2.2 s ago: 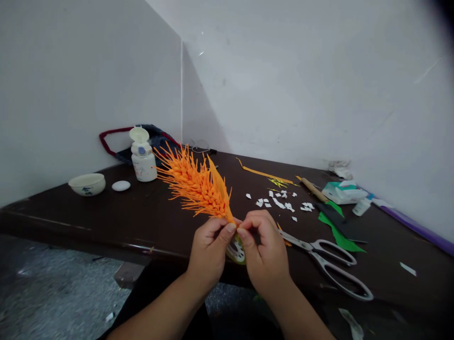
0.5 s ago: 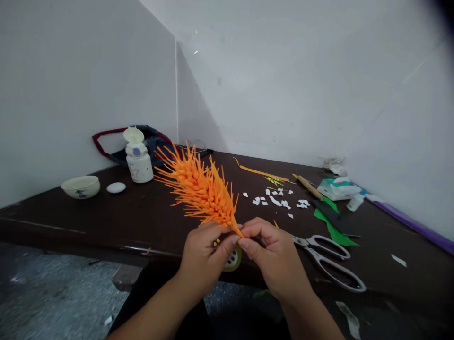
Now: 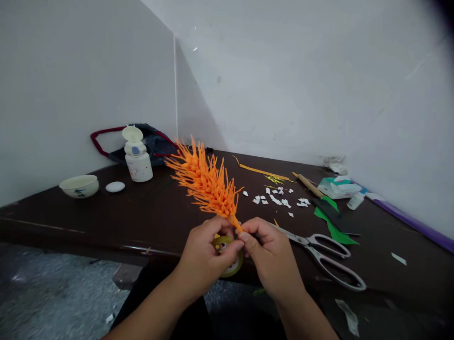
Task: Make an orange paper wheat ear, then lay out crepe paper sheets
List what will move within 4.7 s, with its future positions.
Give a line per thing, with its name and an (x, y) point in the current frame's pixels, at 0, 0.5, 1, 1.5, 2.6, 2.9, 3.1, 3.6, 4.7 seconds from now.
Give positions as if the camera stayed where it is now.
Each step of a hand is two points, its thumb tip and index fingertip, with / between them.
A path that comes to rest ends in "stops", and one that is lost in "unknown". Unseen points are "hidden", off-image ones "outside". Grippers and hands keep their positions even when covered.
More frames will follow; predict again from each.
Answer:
orange paper wheat ear: (209, 190) (212, 188) (212, 190) (215, 188) (219, 186) (215, 189) (213, 191) (215, 189) (214, 186)
yellow tape roll: (228, 258) (228, 243) (221, 240) (221, 234) (218, 231) (218, 230) (215, 234) (214, 235) hidden
left hand: (237, 241)/(234, 242) (229, 231)/(235, 230) (234, 237)/(235, 236) (233, 231)/(236, 236) (230, 231)/(229, 241) (232, 232)/(230, 233) (232, 239)/(231, 238) (233, 234)/(230, 241) (229, 231)/(233, 232)
right hand: (241, 234)/(239, 240) (242, 232)/(233, 237) (241, 232)/(242, 225) (239, 233)/(233, 231) (241, 231)/(233, 239) (241, 230)/(231, 236) (239, 231)/(232, 234) (236, 236)/(240, 238) (234, 234)/(231, 250)

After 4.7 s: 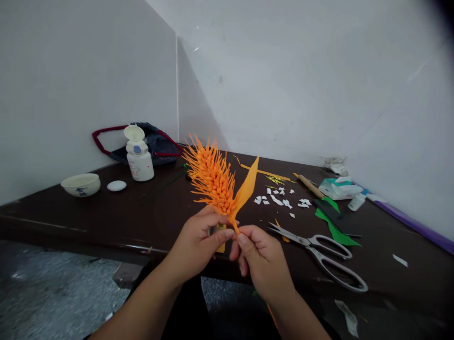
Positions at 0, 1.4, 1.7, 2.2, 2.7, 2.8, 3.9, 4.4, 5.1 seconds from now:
orange paper wheat ear: (216, 186) (216, 187) (216, 187) (219, 187) (214, 194) (215, 196) (207, 192) (209, 191) (199, 197)
large grey-handled scissors: (316, 248) (316, 248) (316, 248) (316, 248) (316, 248) (316, 248) (314, 243) (316, 255) (300, 260)
left hand: (232, 231)/(236, 232) (231, 236)/(232, 236) (231, 230)/(235, 232) (232, 230)/(234, 232) (236, 229)/(236, 236) (238, 229)/(237, 237) (232, 215)/(231, 217) (234, 212)/(234, 214) (233, 211)/(234, 210)
right hand: (237, 234)/(233, 251) (233, 239)/(233, 253) (230, 237)/(233, 245) (235, 236)/(236, 248) (239, 234)/(239, 245) (240, 234)/(240, 245) (327, 259)/(316, 238) (331, 268)/(317, 248) (302, 270)/(290, 259)

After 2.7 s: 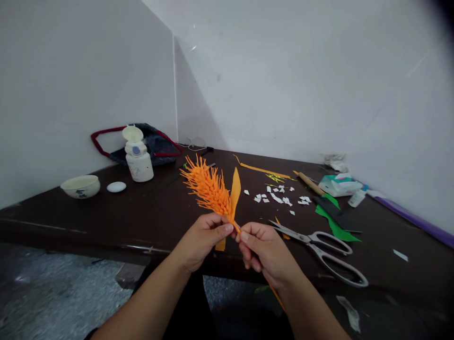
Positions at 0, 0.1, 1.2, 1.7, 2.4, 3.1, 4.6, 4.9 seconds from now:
orange paper wheat ear: (213, 193) (214, 194) (206, 191) (208, 190) (198, 196) (200, 196) (221, 184) (233, 183)
yellow tape roll: hidden hidden (222, 237) (226, 238) (222, 238) (221, 241) (231, 261) (223, 264)
large grey-handled scissors: (316, 245) (316, 245) (315, 240) (318, 252) (303, 257) (296, 253) (323, 243) (323, 243)
left hand: (235, 227)/(236, 234) (237, 227)/(237, 235) (232, 213)/(230, 215) (233, 211)/(233, 212) (232, 209)/(233, 208) (231, 207)/(234, 210) (242, 220)/(243, 227) (243, 224)/(242, 231)
right hand: (239, 232)/(239, 243) (240, 232)/(240, 243) (327, 255)/(316, 235) (331, 263)/(317, 244) (301, 266)/(290, 256) (296, 275)/(283, 264) (255, 274)/(247, 265) (276, 201)/(268, 191)

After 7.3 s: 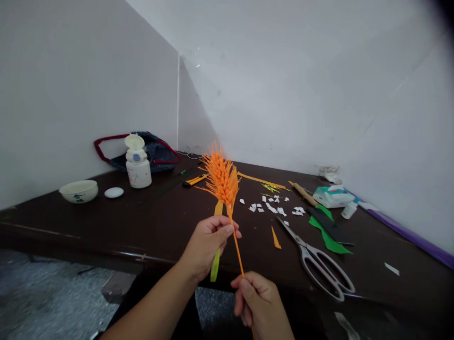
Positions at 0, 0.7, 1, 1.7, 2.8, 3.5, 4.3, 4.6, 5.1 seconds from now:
orange paper wheat ear: (223, 185) (233, 181) (229, 179) (232, 184) (236, 174) (179, 169) (194, 173) (194, 172) (205, 170)
yellow tape roll: (215, 264) (185, 239) (173, 229) stops
long orange paper leaf: (219, 210) (219, 210) (219, 210) (219, 210) (228, 262) (233, 254) (218, 238) (222, 242) (232, 248)
left hand: (236, 227)/(236, 229) (196, 208)/(195, 208) (241, 242)/(247, 238) (220, 277)/(226, 241) (220, 321)/(236, 306) (221, 231)/(225, 229) (216, 221)/(221, 218) (219, 224)/(219, 217) (228, 230)/(228, 224)
right hand: (240, 276)/(231, 289) (255, 275)/(245, 272) (246, 277)/(237, 274) (248, 285)/(237, 294) (234, 282)/(226, 293) (247, 307)/(237, 319) (246, 300)/(239, 302) unknown

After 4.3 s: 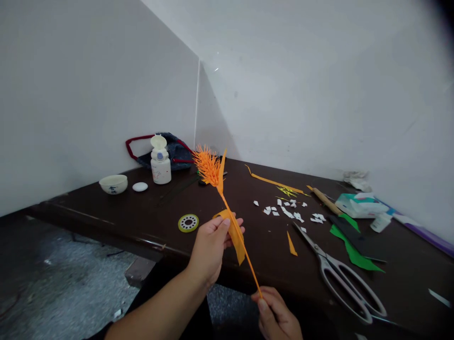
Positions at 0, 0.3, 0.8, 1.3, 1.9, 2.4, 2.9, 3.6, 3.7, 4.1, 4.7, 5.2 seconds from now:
orange paper wheat ear: (212, 172) (212, 170) (223, 169) (234, 173) (243, 178) (238, 180) (231, 179) (229, 180) (223, 181) (210, 189) (234, 177) (225, 181)
long orange paper leaf: (236, 234) (238, 239) (246, 244) (244, 236) (244, 223) (241, 226) (239, 227) (227, 224) (224, 227) (222, 232) (237, 221) (236, 224)
left hand: (231, 219)/(236, 217) (235, 222)/(235, 216) (243, 229)/(244, 223) (248, 233)/(248, 219) (246, 223)/(248, 216) (249, 228)/(247, 224) (245, 225)/(245, 226) (226, 219)/(227, 220) (224, 219)/(226, 220) (209, 208)/(208, 205) (258, 257)/(260, 254) (233, 220)/(229, 207)

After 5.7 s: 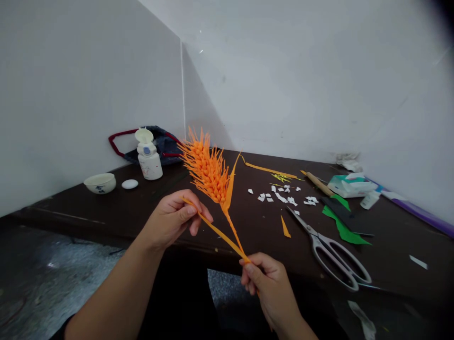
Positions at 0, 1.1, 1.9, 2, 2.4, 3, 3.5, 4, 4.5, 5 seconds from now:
orange paper wheat ear: (209, 176) (217, 168) (210, 174) (208, 174) (203, 177) (190, 185) (204, 177) (211, 171) (221, 167) (223, 159)
long orange paper leaf: (210, 225) (223, 217) (221, 220) (221, 219) (214, 222) (213, 229) (214, 219) (218, 212) (224, 207) (225, 199)
left hand: (200, 208)/(199, 212) (240, 237)/(241, 239) (232, 229)/(233, 227) (227, 225)/(228, 223) (217, 218)/(216, 219) (208, 213)/(200, 212) (214, 230)/(219, 232) (240, 247)/(240, 248) (246, 250)/(244, 254) (236, 237)/(239, 243)
right hand: (244, 263)/(241, 268) (241, 260)/(239, 268) (241, 257)/(237, 266) (241, 258)/(237, 267) (241, 259)/(237, 269) (239, 264)/(235, 272) (241, 261)/(236, 269) (242, 257)/(238, 267) (244, 255)/(239, 266) (241, 260)/(233, 273)

